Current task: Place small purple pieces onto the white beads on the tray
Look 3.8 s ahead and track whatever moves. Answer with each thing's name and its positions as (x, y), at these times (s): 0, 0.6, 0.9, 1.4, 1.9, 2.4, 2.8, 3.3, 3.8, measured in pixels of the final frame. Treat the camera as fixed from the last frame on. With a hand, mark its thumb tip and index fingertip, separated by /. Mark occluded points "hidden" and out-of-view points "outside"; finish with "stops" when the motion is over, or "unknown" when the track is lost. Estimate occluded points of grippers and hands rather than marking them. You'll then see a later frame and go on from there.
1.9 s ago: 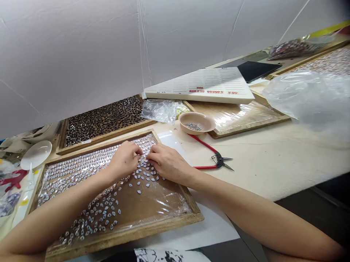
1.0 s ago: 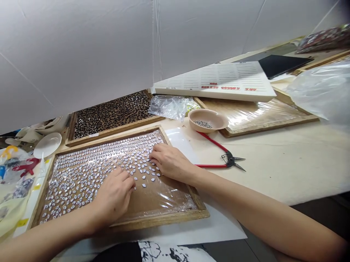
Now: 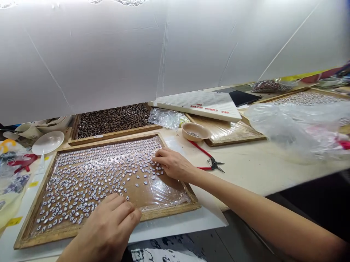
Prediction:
left hand: (135, 221)/(143, 218) (133, 218)/(140, 214) (131, 219)/(138, 213) (134, 220)/(139, 215) (136, 220)/(139, 216) (136, 220)/(139, 216) (135, 220)/(139, 216) (135, 219)/(139, 217) (132, 217)/(139, 213)
right hand: (162, 161)/(153, 163) (153, 159)/(153, 162) (151, 160)/(151, 162) (149, 173)/(146, 176) (150, 168)/(144, 163) (150, 161)/(144, 162) (146, 158)/(146, 161) (149, 158)/(145, 161) (182, 166)/(179, 163)

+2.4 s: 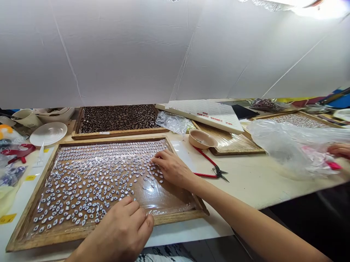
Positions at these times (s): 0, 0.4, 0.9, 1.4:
right hand: (159, 164)/(152, 163) (154, 159)/(152, 162) (157, 160)/(152, 163) (192, 172)/(188, 168)

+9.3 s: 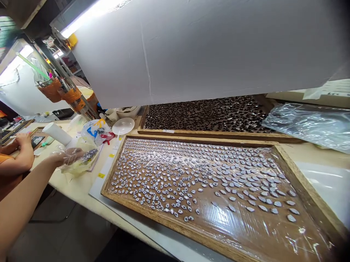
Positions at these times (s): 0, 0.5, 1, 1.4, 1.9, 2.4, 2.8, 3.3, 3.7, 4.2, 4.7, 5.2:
handful of small purple pieces: hidden hidden hidden (196, 198) (231, 214) (262, 258) (264, 255) (253, 236) (256, 248) (256, 246) (245, 228) (244, 230)

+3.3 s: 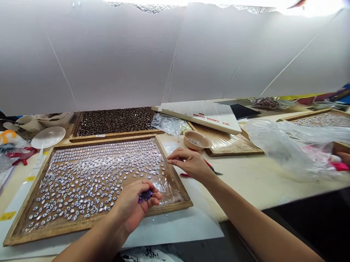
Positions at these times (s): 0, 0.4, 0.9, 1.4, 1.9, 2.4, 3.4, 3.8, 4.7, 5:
left hand: (151, 187)/(153, 187) (154, 193)/(156, 193) (153, 192)/(154, 194) (146, 184)/(152, 185) (145, 181)/(151, 182) (149, 184)/(155, 186) (146, 181)/(153, 180) (146, 181)/(152, 181) (145, 181)/(152, 181) (141, 179)/(148, 176)
right hand: (167, 161)/(167, 161) (165, 155)/(161, 156) (162, 152)/(159, 155) (159, 162)/(154, 164) (154, 185)/(148, 187) (161, 157)/(161, 159) (154, 185)/(151, 188) (158, 154)/(157, 156) (156, 154)/(154, 157) (150, 186)/(145, 190)

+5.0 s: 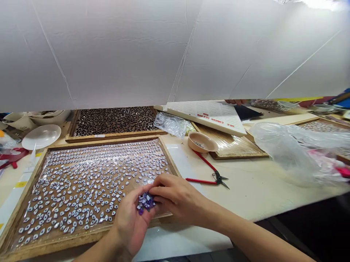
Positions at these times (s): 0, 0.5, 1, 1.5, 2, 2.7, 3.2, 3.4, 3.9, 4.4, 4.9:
left hand: (146, 187)/(154, 185) (152, 189)/(159, 188) (152, 189)/(159, 189) (152, 190)/(160, 189) (149, 189)/(158, 187) (149, 188)/(156, 186) (151, 190)/(158, 191) (150, 190)/(158, 191) (146, 188)/(154, 185) (148, 188)/(156, 186) (148, 188)/(156, 188)
right hand: (156, 196)/(151, 199) (161, 198)/(157, 201) (160, 196)/(157, 200) (159, 198)/(157, 201) (161, 193)/(159, 196) (162, 195)/(156, 198) (163, 153)/(162, 155) (161, 151)/(161, 155) (157, 190)/(151, 193) (161, 191)/(155, 196) (163, 152)/(161, 153)

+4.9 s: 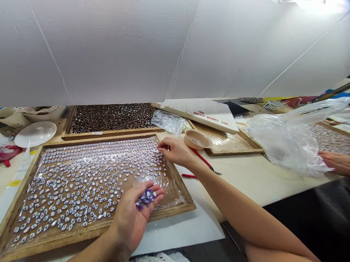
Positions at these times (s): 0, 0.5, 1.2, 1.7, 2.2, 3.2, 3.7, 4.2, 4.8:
handful of small purple pieces: (146, 198) (146, 198) (140, 202) (140, 205) (137, 198) (136, 195) (133, 194) hidden hidden
left hand: (147, 184)/(154, 184) (146, 184)/(154, 184) (141, 182)/(149, 185) (145, 184)/(153, 187) (141, 180)/(145, 184) (135, 179)/(142, 178) (133, 177)/(139, 182) (150, 179)/(156, 194) (167, 213)/(177, 225)
right hand: (161, 148)/(158, 150) (160, 147)/(155, 149) (149, 211)/(141, 206) (147, 205)/(145, 210) (144, 194)/(141, 199) (156, 175)/(154, 179) (151, 173)/(149, 177) (155, 166)/(149, 164) (156, 186)/(151, 188)

